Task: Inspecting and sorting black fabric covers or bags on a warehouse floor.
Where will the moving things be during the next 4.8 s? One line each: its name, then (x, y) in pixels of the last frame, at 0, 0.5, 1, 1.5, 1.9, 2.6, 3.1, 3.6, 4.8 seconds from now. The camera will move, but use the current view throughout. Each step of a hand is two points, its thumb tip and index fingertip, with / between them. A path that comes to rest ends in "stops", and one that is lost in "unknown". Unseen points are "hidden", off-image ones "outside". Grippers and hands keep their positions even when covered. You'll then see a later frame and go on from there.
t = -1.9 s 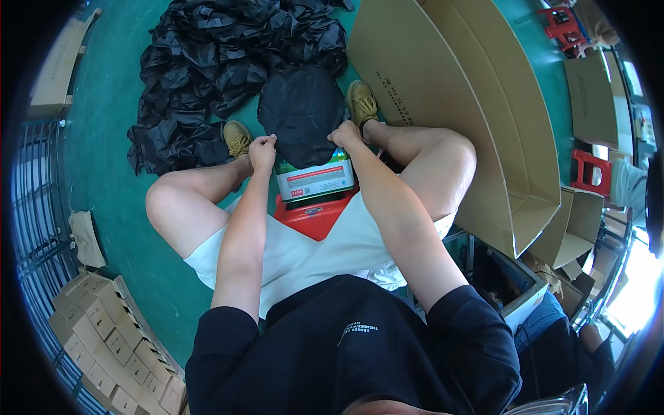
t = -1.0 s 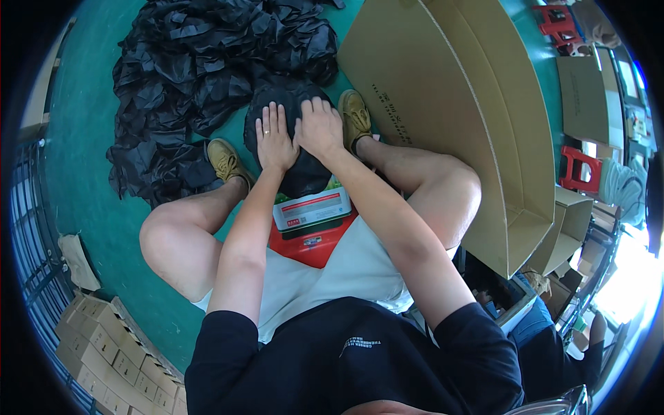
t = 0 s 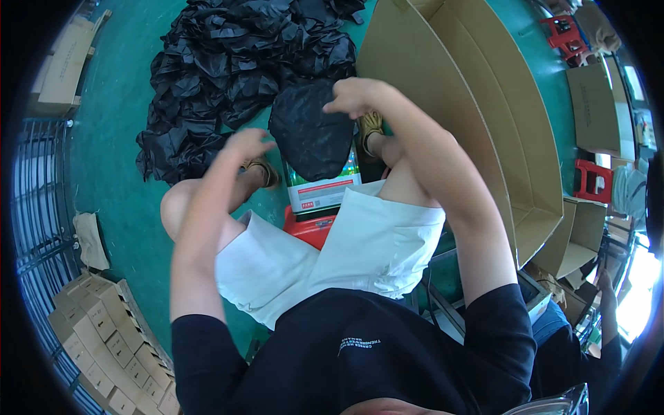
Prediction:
left hand: (273, 148)/(264, 136) (201, 166)/(199, 175) (203, 166)/(204, 185) (202, 166)/(202, 186) (192, 167)/(185, 169) (182, 169)/(185, 163) (190, 166)/(190, 168) (200, 160)/(199, 162) (268, 83)/(262, 86)
right hand: (328, 113)/(350, 114) (343, 98)/(351, 99) (344, 86)/(349, 83) (344, 86)/(348, 82) (344, 87)/(348, 83) (346, 85)/(351, 85) (347, 86)/(351, 84) (348, 88)/(351, 84) (355, 94)/(354, 81)

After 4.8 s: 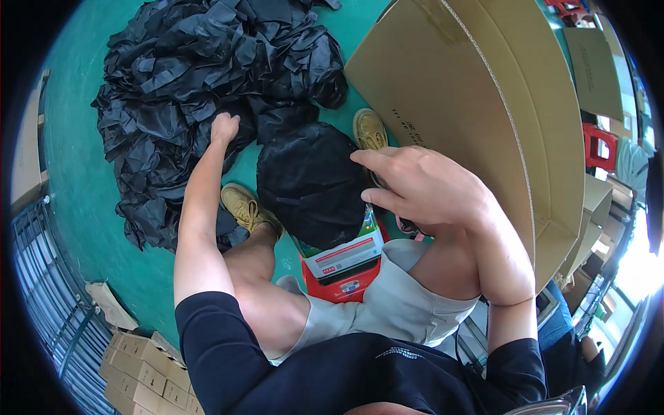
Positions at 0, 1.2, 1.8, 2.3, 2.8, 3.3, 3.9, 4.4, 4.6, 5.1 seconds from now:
black fabric cover: (234, 116) (225, 115) (244, 139) (276, 179) (266, 162) (290, 144) (267, 152) (245, 151) (246, 145) (234, 132)
left hand: (237, 115)/(230, 118) (164, 146)/(197, 148) (223, 129)/(196, 100) (188, 124)/(216, 106) (138, 128)/(182, 108) (155, 131)/(194, 101) (128, 140)/(157, 118) (116, 139)/(142, 115) (124, 133)/(151, 107) (117, 134)/(141, 103)
right hand: (377, 195)/(368, 158) (263, 99)/(247, 100) (268, 107)/(253, 114) (285, 104)/(279, 94) (320, 60)/(288, 71) (334, 51)/(297, 68) (335, 74)/(298, 86) (339, 83)/(315, 78) (331, 90)/(324, 82) (322, 44)/(316, 42)

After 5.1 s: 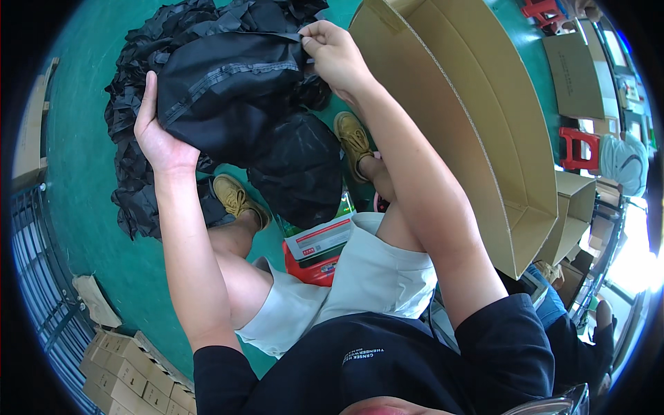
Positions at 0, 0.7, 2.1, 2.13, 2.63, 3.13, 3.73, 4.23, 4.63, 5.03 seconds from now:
black fabric cover: (233, 95) (231, 104) (234, 86) (234, 86) (265, 102) (298, 159) (292, 164) (290, 165) (289, 160) (287, 160)
left hand: (150, 80)/(174, 61) (141, 86)/(164, 66) (123, 95)/(145, 71) (123, 94)/(146, 70) (162, 112)/(183, 103) (234, 146)/(243, 147) (242, 141)/(251, 141) (238, 150)/(240, 156) (249, 167)/(237, 167) (272, 181)/(268, 186)
right hand: (302, 40)/(297, 40) (298, 64)/(288, 49) (321, 18)/(308, 20) (319, 19)/(306, 22) (335, 52)/(325, 59) (327, 115)/(324, 117) (318, 106)/(318, 108) (328, 125)/(332, 127) (327, 141)/(336, 135) (321, 154)/(331, 146)

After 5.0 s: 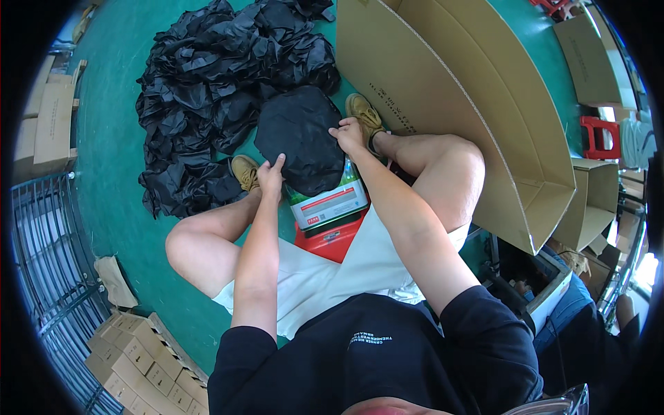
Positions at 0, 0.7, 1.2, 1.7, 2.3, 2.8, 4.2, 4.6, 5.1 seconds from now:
black fabric cover: (300, 139) (305, 145) (268, 111) stops
black fabric cover: hidden hidden hidden (252, 69) (233, 35) (253, 77) (260, 87) (247, 86) (264, 92)
left hand: (283, 155)/(280, 161) (292, 179)/(269, 172) (299, 133)/(291, 142) (261, 78)/(255, 71) (197, 27)/(194, 25) (284, 116)/(286, 116) (210, 55)/(221, 59) (232, 61)/(231, 81) (222, 72)/(198, 94)
right hand: (330, 132)/(340, 125) (310, 130)/(313, 117) (317, 111)/(320, 95) (321, 124)/(319, 113) (281, 104)/(281, 79) (265, 85)/(258, 86) (252, 48)/(257, 40) (260, 69)/(256, 40) (271, 55)/(268, 50)

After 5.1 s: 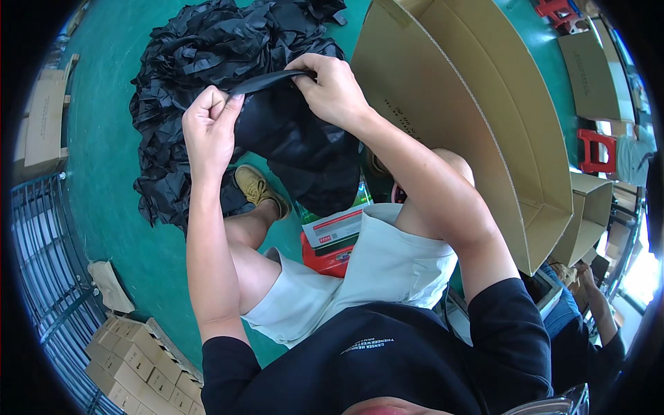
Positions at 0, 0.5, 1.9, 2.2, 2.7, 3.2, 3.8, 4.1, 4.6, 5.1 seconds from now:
black fabric cover: (290, 119) (283, 127) (289, 107) (278, 106) (285, 108) (283, 112) (290, 114) (305, 115) (281, 88) (317, 204)
left hand: (242, 94)/(215, 119) (229, 91)/(204, 111) (229, 106)/(241, 93) (209, 90)/(224, 87) (210, 89)/(225, 87) (193, 91)/(213, 87) (201, 89)/(229, 87) (240, 144)/(256, 81) (158, 121)/(188, 89) (230, 225)/(244, 207)
right hand: (297, 76)/(293, 69) (292, 81)/(281, 82) (324, 57)/(314, 56) (320, 61)/(314, 61) (310, 80)/(307, 70) (321, 77)/(315, 85) (341, 88)/(318, 87) (357, 74)/(322, 63) (360, 19)/(336, 27) (379, 158)/(369, 157)

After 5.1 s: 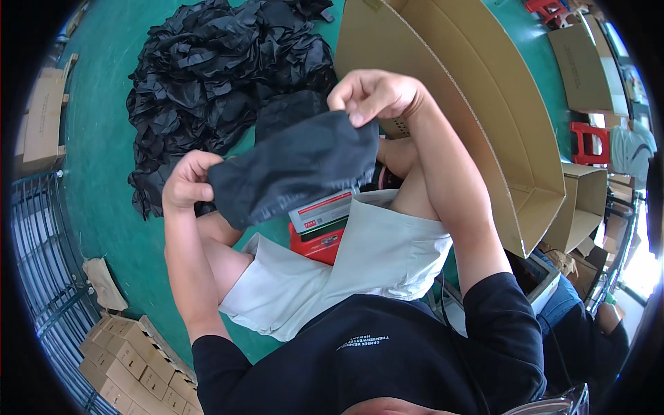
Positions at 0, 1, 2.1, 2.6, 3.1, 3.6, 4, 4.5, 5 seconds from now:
black fabric cover: (294, 168) (297, 133) (304, 145) (307, 143) (305, 138) (303, 141) (308, 142) stops
left hand: (210, 190)/(225, 176) (262, 116)/(267, 122) (275, 158)/(261, 159) (298, 155)/(274, 138) (314, 136)/(292, 117) (293, 146)/(271, 140) (262, 136)/(250, 138) (261, 153)/(258, 159) (282, 98)/(271, 85)
right hand: (353, 121)/(345, 123) (326, 96)/(321, 97) (334, 135)/(345, 129) (340, 139)/(344, 131) (341, 140)/(345, 130) (334, 112)/(333, 94) (339, 110)/(337, 88) (329, 102)/(328, 81) (340, 101)/(339, 81)

